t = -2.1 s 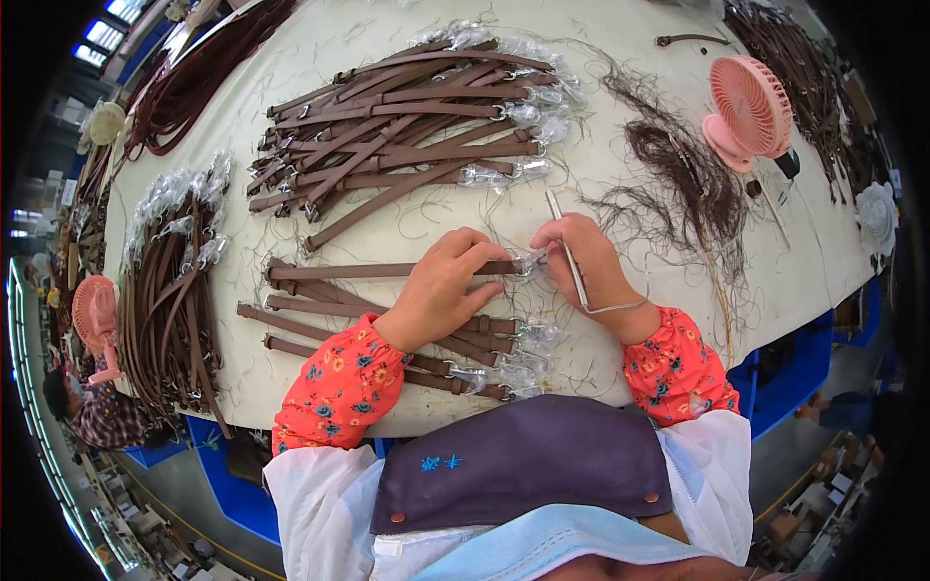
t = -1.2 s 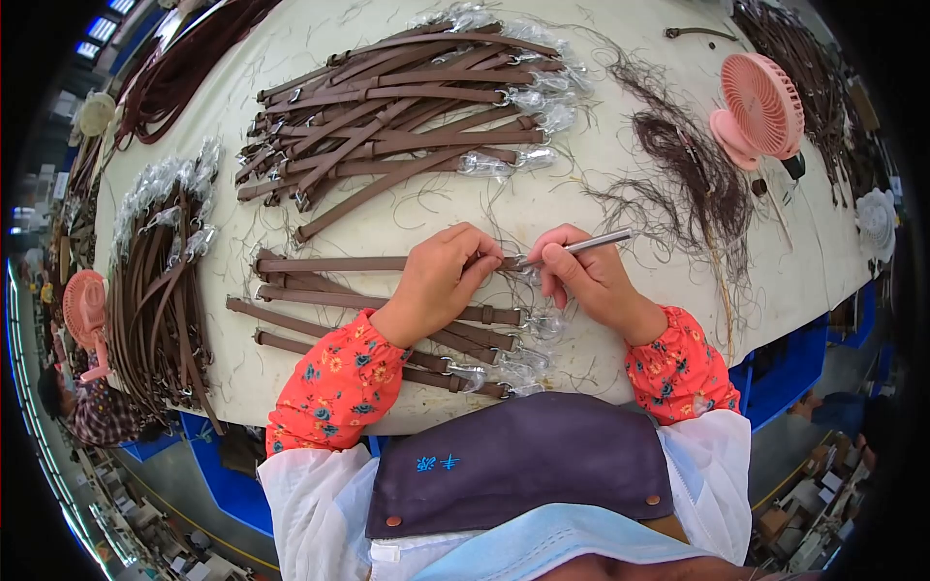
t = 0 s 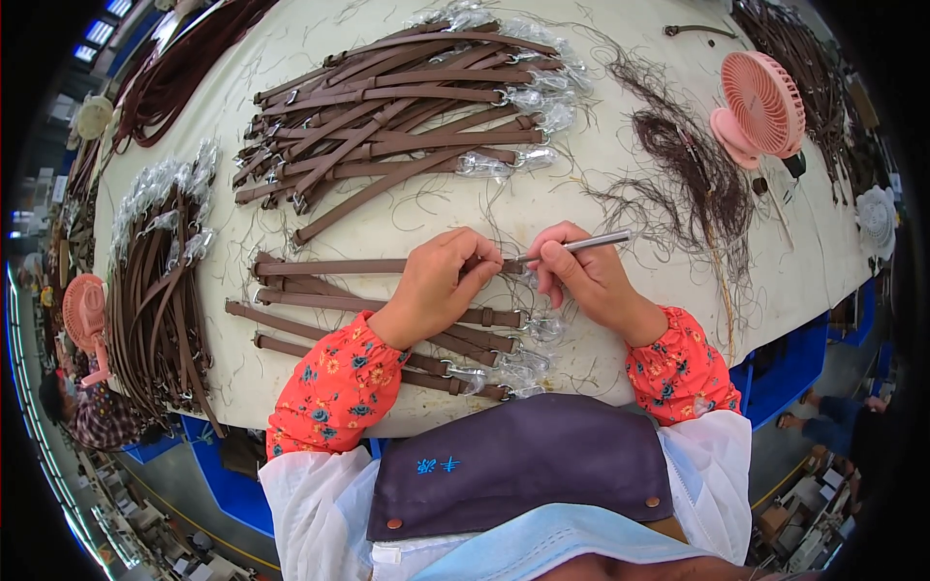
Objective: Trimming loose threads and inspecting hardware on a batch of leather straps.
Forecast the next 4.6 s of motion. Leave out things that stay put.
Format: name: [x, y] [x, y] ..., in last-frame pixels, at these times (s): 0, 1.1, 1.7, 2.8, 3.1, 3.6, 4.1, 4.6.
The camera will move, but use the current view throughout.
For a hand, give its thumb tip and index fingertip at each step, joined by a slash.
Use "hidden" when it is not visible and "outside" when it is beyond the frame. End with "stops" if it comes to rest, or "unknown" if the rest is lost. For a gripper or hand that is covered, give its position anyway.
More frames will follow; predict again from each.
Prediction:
silver pen-shaped thread trimming tool: [578, 245] [564, 263] [569, 268] [574, 245] [574, 245] [583, 240] stops
left hand: [491, 265]/[489, 260] [479, 273]/[478, 270] [481, 281]/[473, 273] [491, 267]/[488, 263] [491, 267]/[487, 263] [498, 266]/[494, 253] stops
right hand: [548, 246]/[533, 255] [538, 269]/[540, 257] [551, 271]/[547, 266] [546, 247]/[533, 262] [545, 247]/[534, 263] [562, 235]/[544, 254] [554, 235]/[543, 256] [552, 237]/[541, 259]

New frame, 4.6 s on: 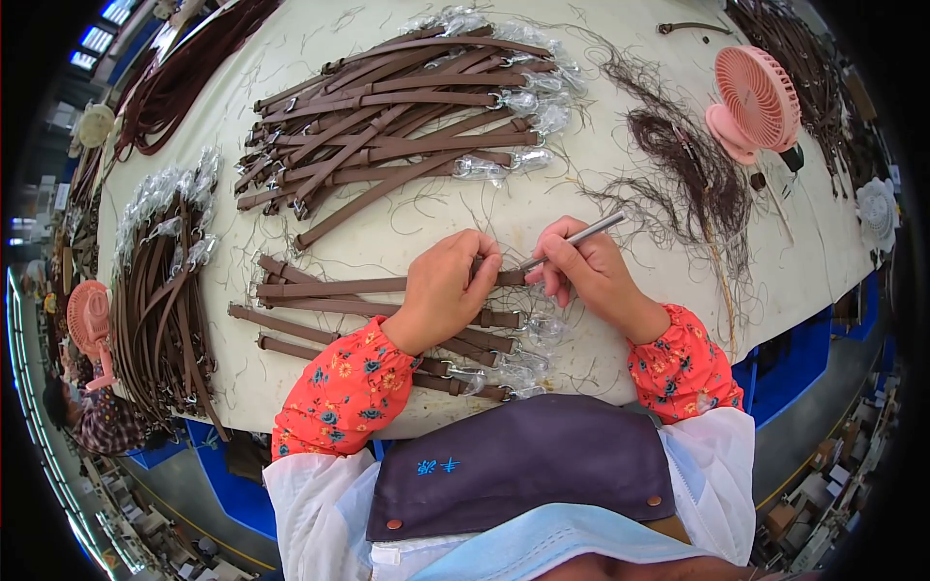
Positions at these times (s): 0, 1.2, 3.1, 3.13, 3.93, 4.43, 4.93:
silver pen-shaped thread trimming tool: [575, 238] [569, 264] [563, 246] [563, 247] [580, 234] stops
brown leather strap with metal clasp: [391, 183] [389, 183] [405, 270] stops
left hand: [493, 259]/[488, 256] [426, 196]/[427, 154] [440, 241]/[428, 220] [455, 252]/[447, 228] [493, 260]/[490, 257] [496, 268]/[490, 268] [500, 276]/[498, 269]
right hand: [549, 237]/[538, 259] [538, 258]/[530, 263] [534, 245]/[533, 234] [535, 246]/[534, 235] [553, 233]/[538, 251] stops

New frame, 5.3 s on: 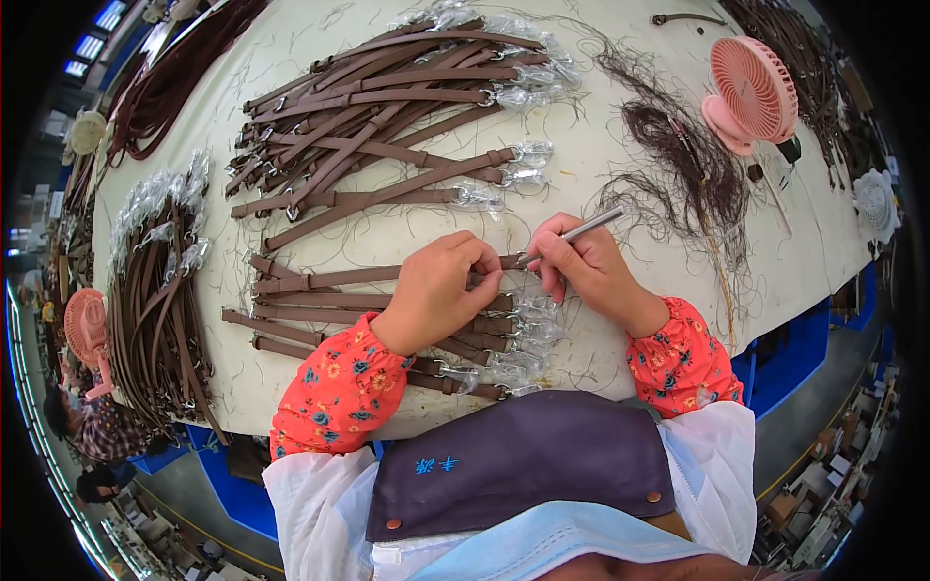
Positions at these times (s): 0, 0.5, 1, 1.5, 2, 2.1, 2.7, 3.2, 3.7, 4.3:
silver pen-shaped thread trimming tool: [571, 234] [573, 234] [585, 226] [595, 213] [584, 221] [579, 228] stops
left hand: [494, 275]/[488, 268] [493, 300]/[486, 291] [489, 272]/[486, 264] [506, 272]/[512, 248] [498, 257]/[496, 251] [494, 255]/[489, 250] [495, 257]/[487, 254] [495, 258]/[487, 255] [490, 256]/[483, 254] [482, 245]/[476, 242]
right hand: [542, 237]/[533, 256] [545, 234]/[533, 254] [563, 222]/[544, 234] [578, 203]/[552, 207] [568, 212]/[544, 230] [556, 224]/[538, 246] [545, 233]/[533, 255] [546, 233]/[533, 255] [547, 230]/[533, 249] [548, 227]/[532, 245]

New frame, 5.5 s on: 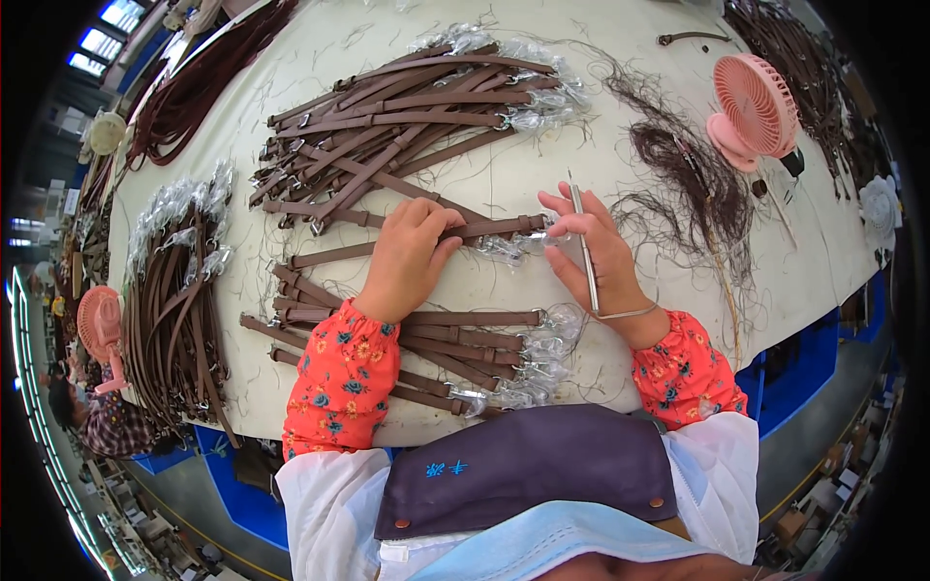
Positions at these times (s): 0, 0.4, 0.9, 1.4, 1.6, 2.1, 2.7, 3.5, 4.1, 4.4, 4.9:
silver pen-shaped thread trimming tool: [584, 247] [580, 262] [559, 270] [563, 266] [560, 268] [610, 254] [582, 258] stops
brown leather strap with metal clasp: [424, 237] [428, 255] [409, 262] [410, 265] [410, 263] [411, 262] [405, 267] stops
left hand: [456, 241]/[455, 221] [460, 250]/[454, 245] [488, 273]/[483, 248] [497, 274]/[496, 261] [438, 262]/[441, 253] [507, 290]/[517, 278] [493, 269]/[493, 265] [497, 274]/[495, 269] [493, 266]/[489, 264] [486, 268]/[485, 258] [494, 283]/[493, 277]
right hand: [556, 246]/[557, 230] [545, 277]/[553, 261] [533, 279]/[537, 265] [539, 279]/[540, 263] [540, 278]/[538, 263] [575, 237]/[556, 215] [549, 261]/[534, 272] [544, 264]/[529, 272] [544, 263]/[529, 271] stops

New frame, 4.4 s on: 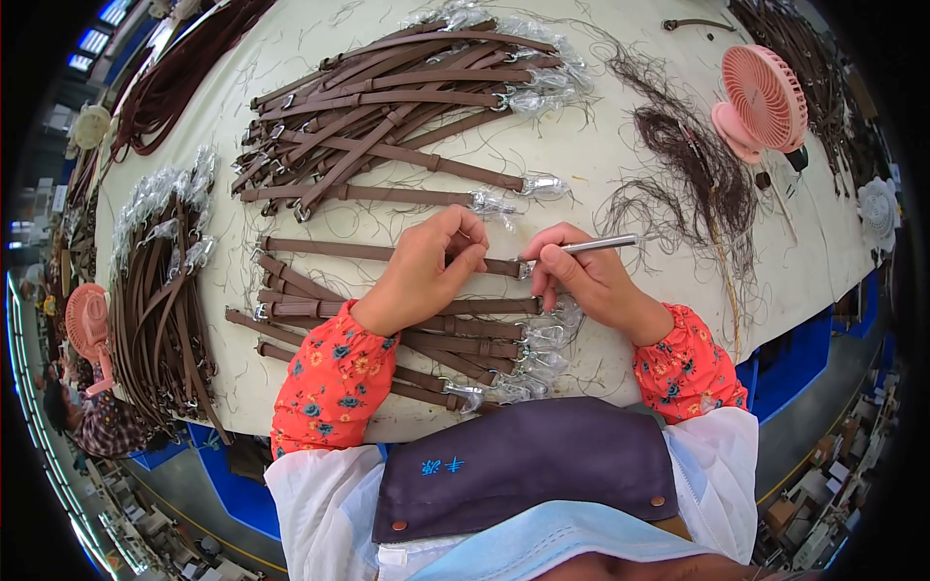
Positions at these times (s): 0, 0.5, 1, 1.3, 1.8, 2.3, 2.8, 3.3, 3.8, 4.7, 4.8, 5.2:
silver pen-shaped thread trimming tool: [581, 247] [582, 246] [577, 250] [577, 251] [597, 239] [592, 240] [578, 249] [576, 252] [599, 237] [576, 252] stops
left hand: [481, 255]/[479, 245] [490, 272]/[489, 264] [490, 267]/[486, 259] [487, 270]/[485, 260] [484, 274]/[481, 262] [489, 272]/[488, 256] [491, 264]/[480, 254] [491, 263]/[481, 254] [502, 262]/[500, 255] [493, 250]/[487, 248] stops
right hand: [547, 248]/[528, 257] [550, 248]/[532, 262] [542, 256]/[526, 268] [541, 256]/[527, 269] [570, 236]/[544, 242] [565, 238]/[540, 248] [545, 254]/[528, 264] [541, 255]/[524, 265] [572, 236]/[547, 245] [543, 255]/[525, 265] stops

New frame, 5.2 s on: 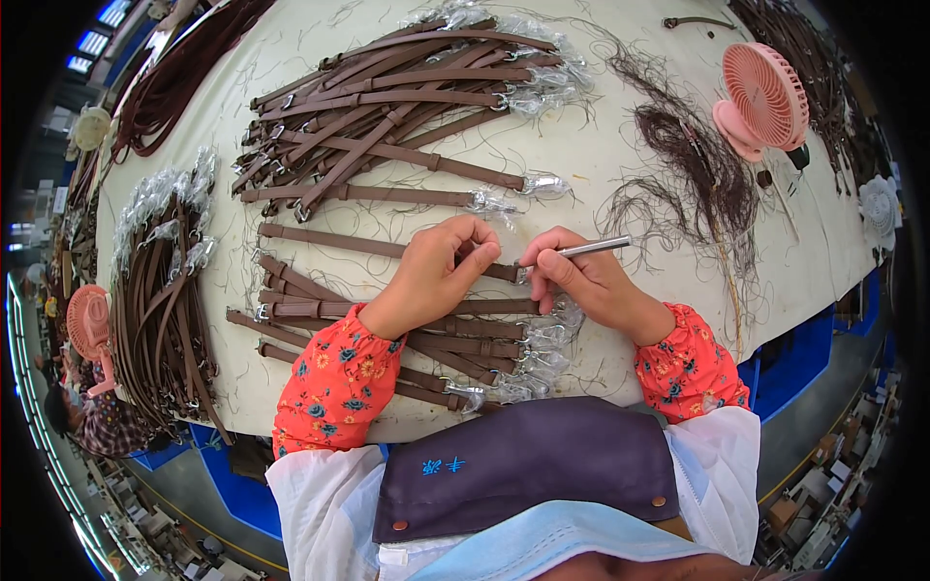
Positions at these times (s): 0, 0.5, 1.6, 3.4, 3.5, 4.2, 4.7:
silver pen-shaped thread trimming tool: [577, 251] [577, 253] [563, 264] [585, 237] stops
brown leather strap with metal clasp: [395, 250] [395, 252] [400, 297] stops
brown leather strap with metal clasp: [369, 193] [369, 193] [398, 239] stops
left hand: [493, 250]/[487, 249] [491, 248]/[486, 249] [494, 263]/[484, 245] [500, 245]/[495, 246] [500, 245]/[495, 247] [484, 220]/[471, 219] [501, 266]/[494, 258]
right hand: [543, 255]/[526, 265] [544, 256]/[525, 265] [535, 264]/[529, 249] [553, 237]/[540, 253] stops

